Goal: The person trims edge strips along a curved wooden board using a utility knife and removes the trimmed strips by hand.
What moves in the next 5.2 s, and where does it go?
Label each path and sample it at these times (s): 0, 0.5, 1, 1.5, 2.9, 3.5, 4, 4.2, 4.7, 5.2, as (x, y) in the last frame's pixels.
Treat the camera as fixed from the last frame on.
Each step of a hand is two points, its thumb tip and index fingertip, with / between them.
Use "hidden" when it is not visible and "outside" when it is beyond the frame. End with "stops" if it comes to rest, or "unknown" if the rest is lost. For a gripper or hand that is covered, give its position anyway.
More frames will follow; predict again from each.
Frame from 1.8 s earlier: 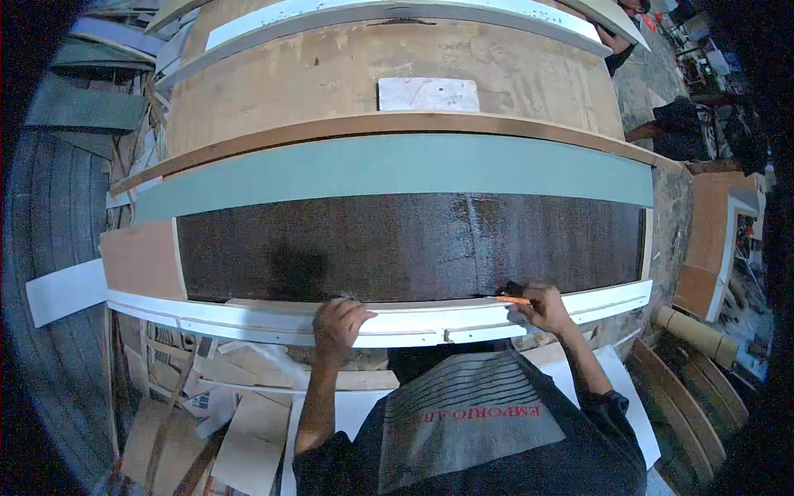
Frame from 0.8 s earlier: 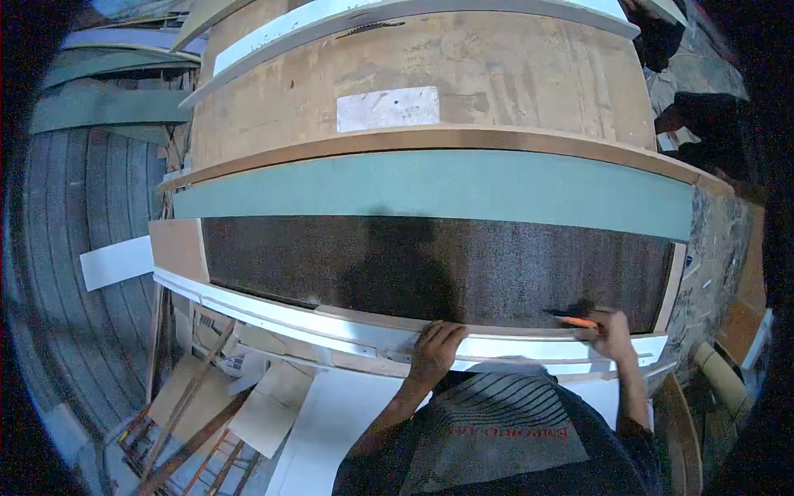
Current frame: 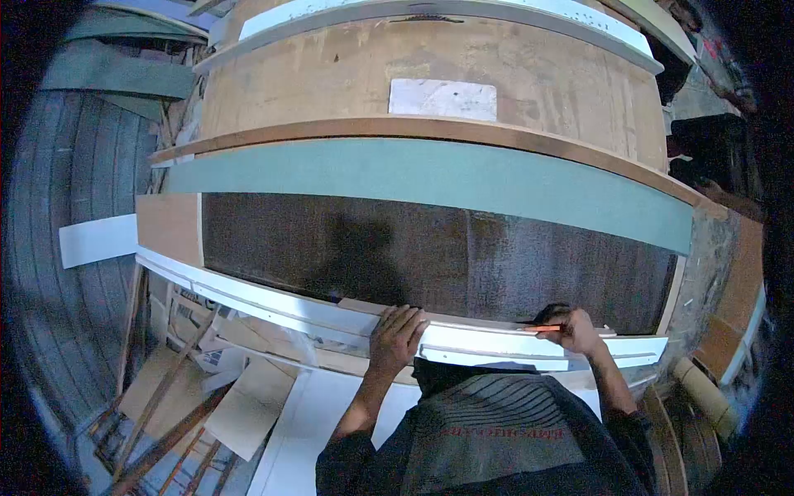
orange utility knife: (546, 329) (444, 294) (419, 302) (444, 321) (445, 311) (451, 308) (404, 289) (363, 291) (355, 298) (354, 299)
long thin wooden strip: (471, 322) (451, 322) (463, 323) (482, 330) (490, 330) (471, 327) (457, 323) stops
left hand: (426, 325)/(420, 314) (412, 325)/(408, 315) (404, 331)/(401, 317) (398, 324)/(395, 317) (402, 327)/(398, 321) (414, 359)/(402, 318) (410, 344)/(404, 313) (408, 337)/(402, 316) (398, 323)/(390, 314) (390, 324)/(383, 319)
right hand: (541, 338)/(543, 326) (449, 308)/(459, 299) (424, 322)/(432, 302) (451, 332)/(456, 319) (452, 326)/(458, 320) (451, 328)/(459, 316) (418, 306)/(412, 286) (387, 309)/(368, 286) (386, 312)/(356, 293) (380, 311)/(378, 302)

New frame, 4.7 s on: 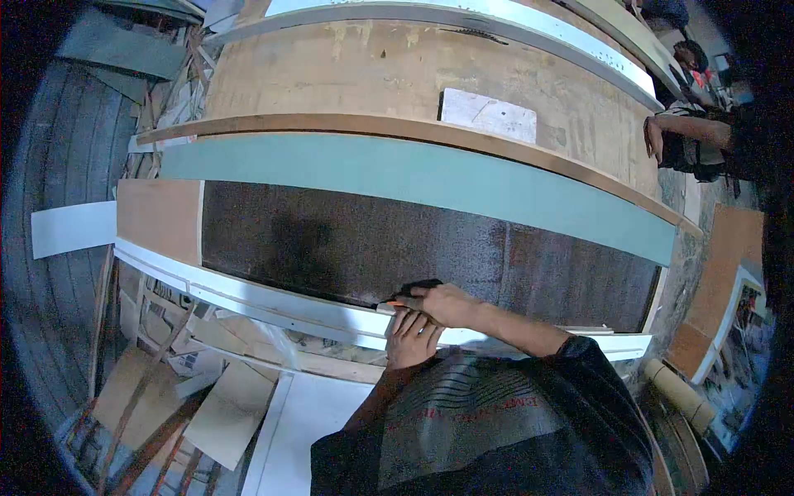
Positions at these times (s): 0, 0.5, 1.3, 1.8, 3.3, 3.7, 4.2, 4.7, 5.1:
orange utility knife: (396, 304) (394, 304) (445, 315) (549, 326) (449, 316) (557, 326) (471, 311) (392, 304) (400, 303)
left hand: (442, 327)/(434, 319) (436, 328)/(430, 324) (401, 317)/(395, 314) stops
right hand: (428, 317)/(398, 299) (422, 316)/(417, 307) (468, 328)/(454, 311) (572, 344)/(569, 339) (474, 330)/(448, 314) (574, 343)/(561, 327) (494, 325)/(472, 303) (425, 317)/(417, 308) (434, 318)/(436, 315)

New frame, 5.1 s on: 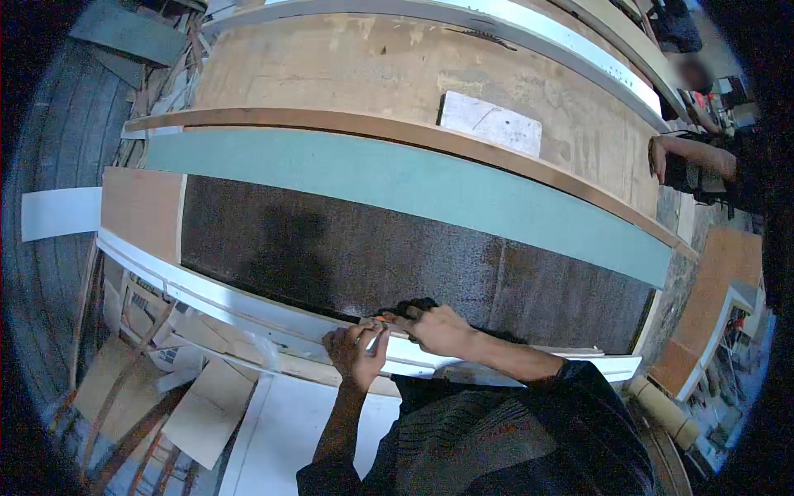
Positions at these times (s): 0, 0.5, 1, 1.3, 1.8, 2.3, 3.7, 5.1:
orange utility knife: (385, 319) (374, 320) (398, 325) (515, 341) (557, 344) (386, 318) (559, 347) (379, 322)
long thin wooden strip: (481, 342) (481, 344) (488, 347) (497, 347) (511, 352) (488, 346) (507, 346) (475, 345)
right hand: (420, 336)/(422, 333) (413, 336)/(384, 317) (425, 341)/(426, 336) (542, 362)/(540, 356) (577, 358)/(573, 349) (418, 335)/(391, 312) (581, 364)/(581, 360) (416, 341)/(415, 337)

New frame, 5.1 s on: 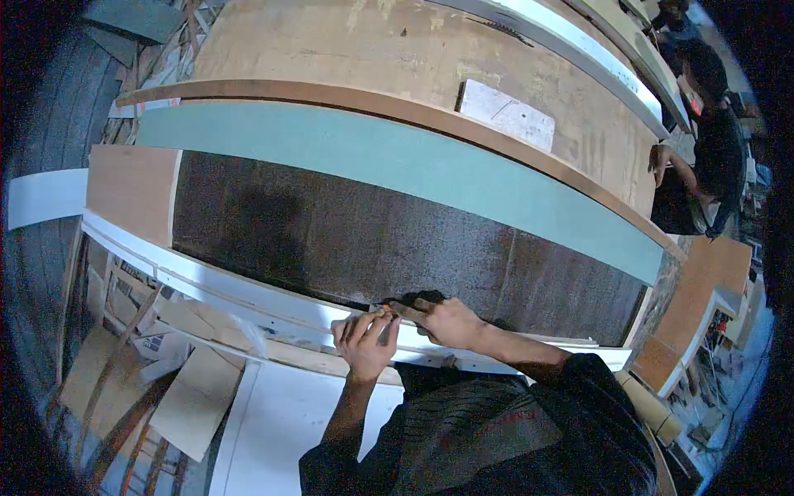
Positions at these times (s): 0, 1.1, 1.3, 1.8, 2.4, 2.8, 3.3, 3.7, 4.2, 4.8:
orange utility knife: (388, 309) (580, 341) (581, 341) (413, 303) (384, 308) (400, 309) (575, 340) (594, 341) (442, 315) (390, 306)
long thin wooden strip: (486, 332) (543, 343) (536, 342) (498, 334) (482, 324) (489, 334) (528, 338) (546, 343) (507, 336) (488, 326)
right hand: (427, 328)/(425, 324) (596, 353)/(596, 349) (599, 355)/(592, 343) (444, 316)/(414, 295) (423, 324)/(413, 317) (437, 329)/(428, 321) (591, 355)/(588, 349) (604, 351)/(595, 336) (466, 329)/(442, 309) (426, 327)/(425, 323)

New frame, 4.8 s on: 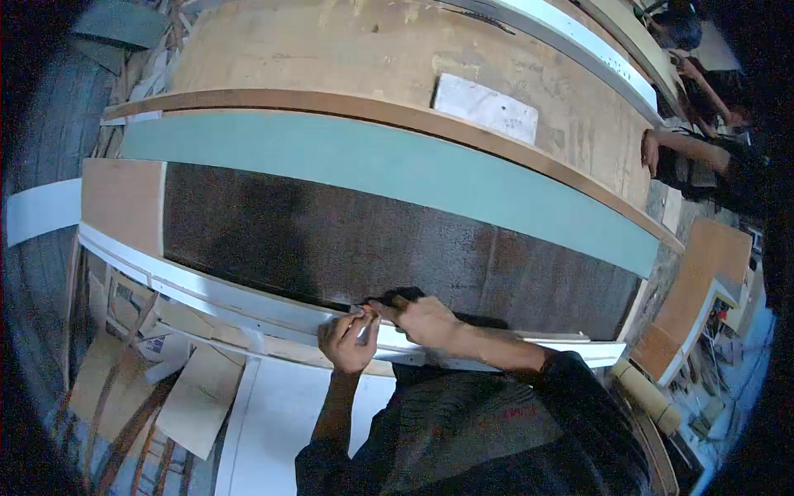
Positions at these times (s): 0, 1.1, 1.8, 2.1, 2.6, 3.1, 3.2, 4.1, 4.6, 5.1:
orange utility knife: (371, 308) (578, 338) (375, 304) (370, 306) (421, 318) (596, 341) (602, 340) (615, 328) stops
long thin wooden strip: (469, 327) (527, 341) (478, 332) (474, 332) (497, 331) (537, 340) (542, 342) (554, 347) stops
left hand: (371, 320)/(367, 320) (366, 320)/(363, 321) (375, 320)/(367, 319) (376, 321)/(370, 320) (371, 321)/(362, 318) (375, 324)/(370, 327) (388, 326)/(377, 329) (420, 337)/(385, 332) (412, 327)/(379, 324) (419, 334)/(387, 331)
right hand: (407, 328)/(406, 323) (597, 348)/(588, 339) (405, 324)/(394, 312) (402, 327)/(403, 321) (448, 333)/(450, 327) (606, 346)/(596, 339) (605, 349)/(601, 339) (614, 337)/(612, 334) stops

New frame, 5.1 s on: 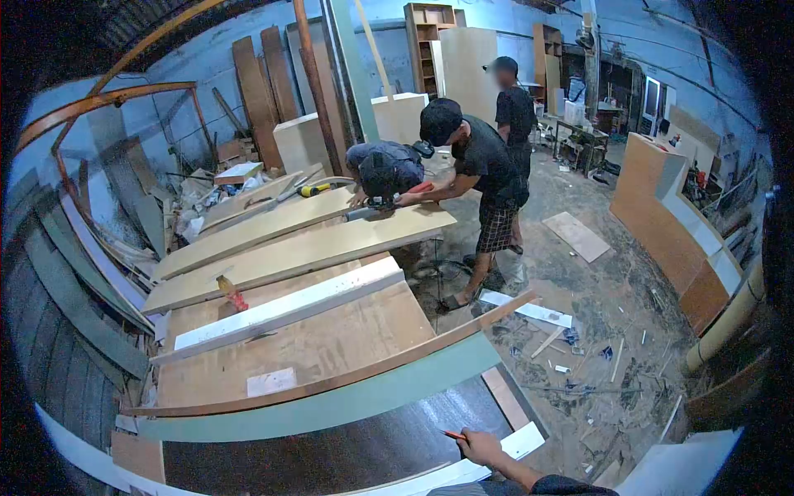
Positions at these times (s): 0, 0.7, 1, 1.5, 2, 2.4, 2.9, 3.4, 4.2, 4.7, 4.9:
orange utility knife: (457, 435) (456, 435) (455, 435) (455, 435) (455, 435) (455, 435) (438, 446) (436, 405) (499, 415) (520, 408) (512, 416)
long thin wooden strip: (382, 484) (377, 485) (377, 484) (377, 485) (378, 486) (368, 484) (369, 484) (340, 446) (411, 467) (439, 463) (436, 464)
left hand: (265, 494)/(247, 492) (266, 494)/(246, 491) (264, 491)/(244, 487) (264, 494)/(248, 492) (266, 494)/(248, 492) outside/(248, 493) (263, 491)/(247, 489) (251, 461)/(243, 456) (302, 487)/(293, 485) (308, 494)/(297, 490) (308, 494)/(298, 491)
right hand: (459, 441)/(465, 439) (459, 441)/(465, 438) (459, 441)/(465, 437) (459, 441)/(466, 438) (459, 441)/(466, 438) (458, 438)/(462, 437) (442, 448)/(449, 446) (430, 413)/(441, 418) (499, 420)/(505, 421) (524, 410)/(522, 409) (516, 422)/(511, 417)

